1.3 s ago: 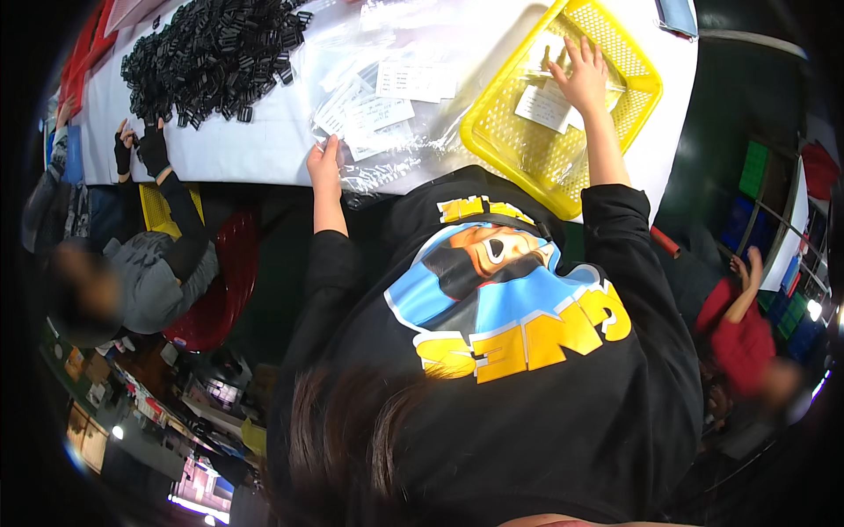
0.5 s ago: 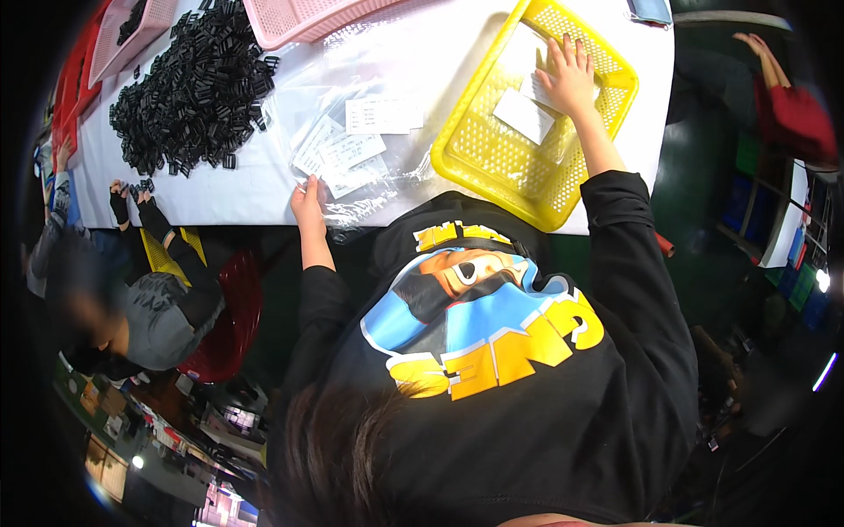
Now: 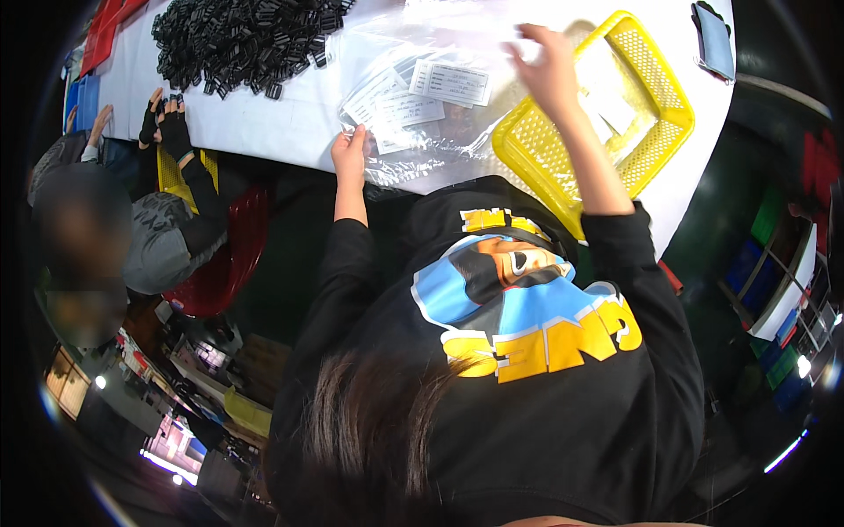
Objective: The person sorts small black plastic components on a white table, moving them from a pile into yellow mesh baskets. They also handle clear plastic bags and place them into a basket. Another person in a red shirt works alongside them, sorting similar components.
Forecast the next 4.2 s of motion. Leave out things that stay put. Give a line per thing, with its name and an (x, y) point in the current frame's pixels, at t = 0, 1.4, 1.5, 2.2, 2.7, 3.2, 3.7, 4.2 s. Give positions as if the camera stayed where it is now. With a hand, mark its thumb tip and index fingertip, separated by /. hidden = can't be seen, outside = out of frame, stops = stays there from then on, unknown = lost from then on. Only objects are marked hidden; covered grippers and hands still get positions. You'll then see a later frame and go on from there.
stack of clear labeled plastic bags: (398, 111) (398, 111) (399, 109) (398, 113) (403, 112) (410, 119) (413, 121) (402, 110)
clear labeled plastic bag: (451, 84) (597, 123) (597, 129) (587, 124) (601, 117) hidden hidden hidden
clear labeled plastic bag: hidden hidden hidden hidden (445, 71) (480, 69) (656, 120) (588, 135)
right hand: (519, 48)/(534, 29) (682, 144)/(680, 124) (682, 147)/(679, 123) (647, 110)/(658, 93) (523, 74)/(529, 47) (484, 38)/(513, 10) (721, 119)/(739, 96) (608, 120)/(653, 104)

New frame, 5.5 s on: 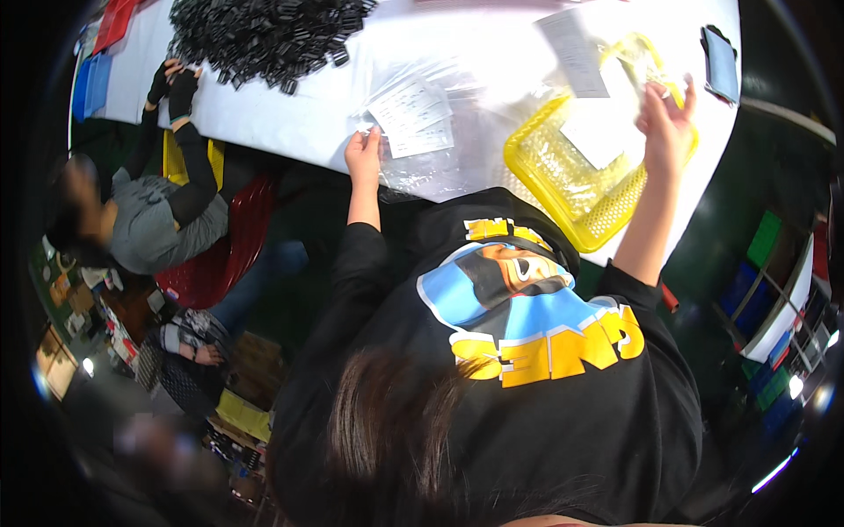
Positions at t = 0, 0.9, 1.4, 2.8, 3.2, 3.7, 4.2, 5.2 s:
clear labeled plastic bag: (575, 58) (587, 134) (593, 121) hidden hidden hidden hidden hidden
clear labeled plastic bag: hidden hidden (431, 109) (571, 157) (580, 143) (598, 123) hidden hidden
clear labeled plastic bag: hidden hidden hidden hidden hidden (416, 101) (502, 100) (583, 136)
right hand: (646, 91)/(676, 74) (626, 97)/(670, 93) (456, 60)/(473, 51) (633, 146)/(636, 142) (631, 128)/(640, 120) (455, 74)/(479, 68) (538, 72)/(533, 52) (602, 106)/(619, 84)

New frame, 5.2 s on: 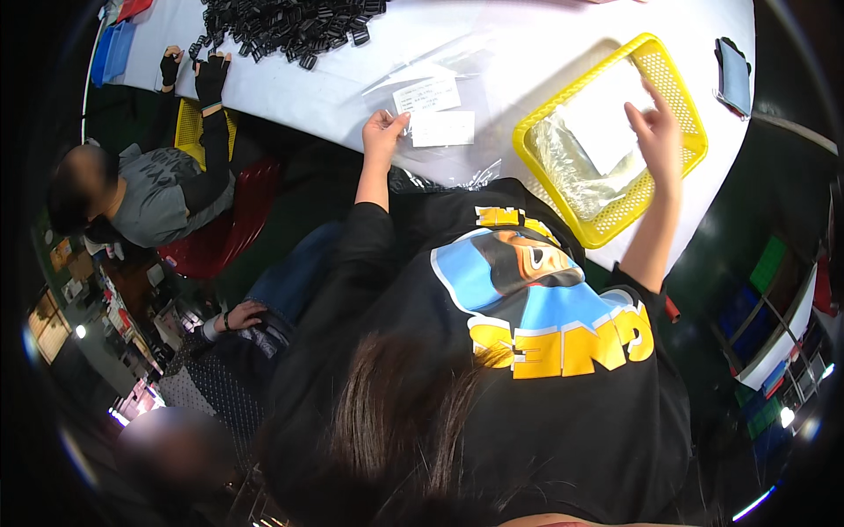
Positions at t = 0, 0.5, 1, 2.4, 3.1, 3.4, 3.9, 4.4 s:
stack of clear labeled plastic bags: (433, 111) (427, 113) (415, 108) (416, 95) (414, 94) (423, 39) (573, 124) (598, 139)
clear labeled plastic bag: (443, 129) (441, 128) (452, 118) (594, 169) (596, 146) (603, 140) hidden hidden
left hand: (406, 114)/(394, 122) (407, 115)/(396, 118) (393, 106)/(396, 112) (381, 113)/(384, 116) (374, 110)/(376, 115) (383, 57)/(392, 49) (536, 119)/(535, 118) (572, 139)/(578, 102)
right hand: (621, 108)/(638, 89) (471, 62)/(488, 68) (489, 55)/(497, 57) (637, 176)/(626, 119) (581, 141)/(609, 107) (576, 137)/(602, 107) (700, 191)/(643, 138) (623, 150)/(630, 143)

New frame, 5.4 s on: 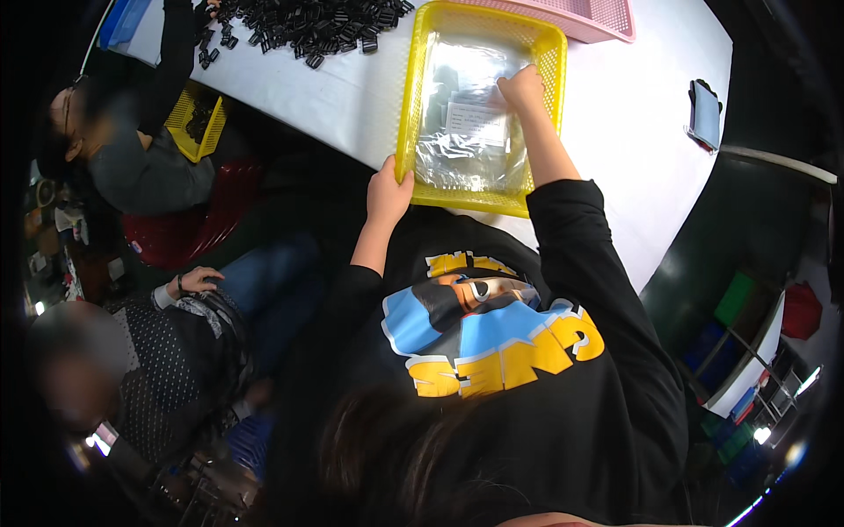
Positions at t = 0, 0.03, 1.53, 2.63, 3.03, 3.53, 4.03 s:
yellow mesh basket: (481, 108) (481, 107) (451, 110) stops
stack of clear labeled plastic bags: (472, 121) (472, 121) (524, 140) (565, 211) (537, 212) (542, 222) (533, 221)
clear labeled plastic bag: hidden hidden hidden hidden (627, 214) (650, 225) (650, 225)
left hand: (410, 171)/(403, 159) (410, 171)/(403, 159) (482, 109)/(502, 102) (532, 203)/(530, 198) (489, 198)/(485, 192) (504, 208)/(494, 196) (500, 208)/(492, 195)
right hand: (497, 81)/(529, 72) (498, 80)/(530, 71) (584, 128)/(588, 115) (603, 185)/(608, 173) (632, 170)/(637, 166) (563, 211)/(585, 191) (603, 203)/(605, 194)

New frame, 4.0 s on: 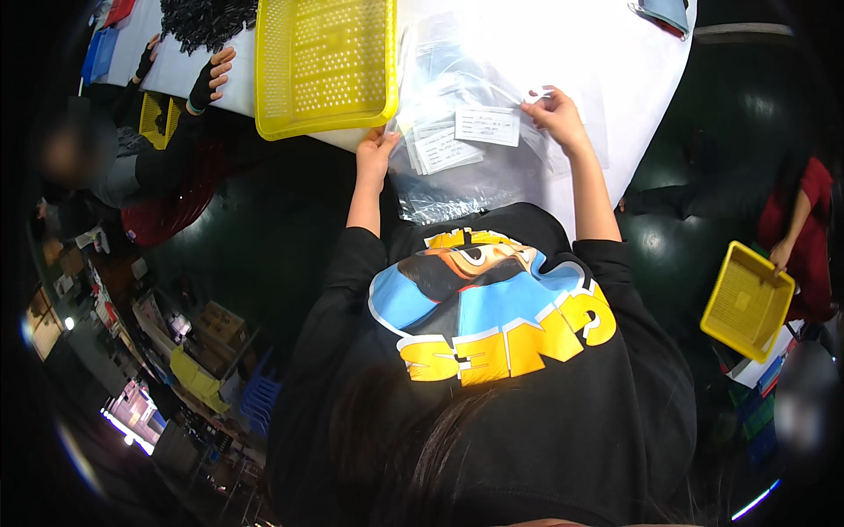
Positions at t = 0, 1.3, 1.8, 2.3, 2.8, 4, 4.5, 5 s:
stack of clear labeled plastic bags: (446, 142) (431, 151) (428, 153) (430, 149) (423, 145) (448, 141) (446, 134) (434, 141)
clear labeled plastic bag: (488, 126) (508, 99) (546, 90) (546, 90) (546, 90) hidden hidden hidden
clear labeled plastic bag: hidden hidden hidden hidden hidden (527, 61) (528, 59) (575, 79)
left hand: (396, 133)/(392, 122) (379, 147)/(379, 142) (368, 146)/(374, 142) (374, 148)/(379, 143) (368, 152)/(374, 149) (394, 143)/(386, 139) (391, 131)/(375, 119) (363, 119)/(374, 114)
right hand: (523, 106)/(530, 96) (527, 79)/(532, 64) (460, 142)/(463, 115) (472, 127)/(475, 116) (471, 125)/(472, 116) (555, 72)/(559, 70) (545, 87)/(546, 66) (565, 97)/(503, 68)

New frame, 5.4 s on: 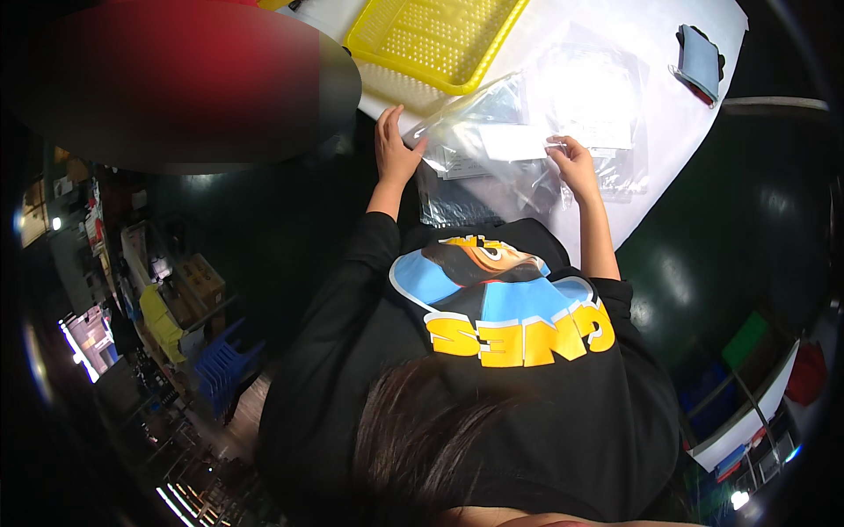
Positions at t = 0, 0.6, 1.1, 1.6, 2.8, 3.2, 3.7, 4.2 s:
stack of clear labeled plastic bags: (464, 161) (468, 161) (462, 160) (476, 159) (473, 158) (474, 159) (459, 132) (407, 127)
clear labeled plastic bag: (509, 142) (513, 143) (490, 157) (598, 178) (595, 154) hidden hidden hidden
clear labeled plastic bag: hidden hidden hidden hidden (476, 127) (495, 104) (603, 178) hidden
left hand: (422, 135)/(401, 108) (414, 105)/(418, 108) (399, 101)/(412, 104) (433, 123)/(412, 100) (425, 125)/(409, 110) (425, 124)/(410, 112) (414, 94)/(395, 86) (403, 147)/(391, 124)
right hand: (553, 149)/(550, 140) (561, 131)/(556, 126) (525, 163)/(532, 160) (620, 144)/(637, 143) (515, 93)/(511, 87) (549, 61)/(554, 85) (710, 120)/(694, 129) (481, 41)/(467, 47)

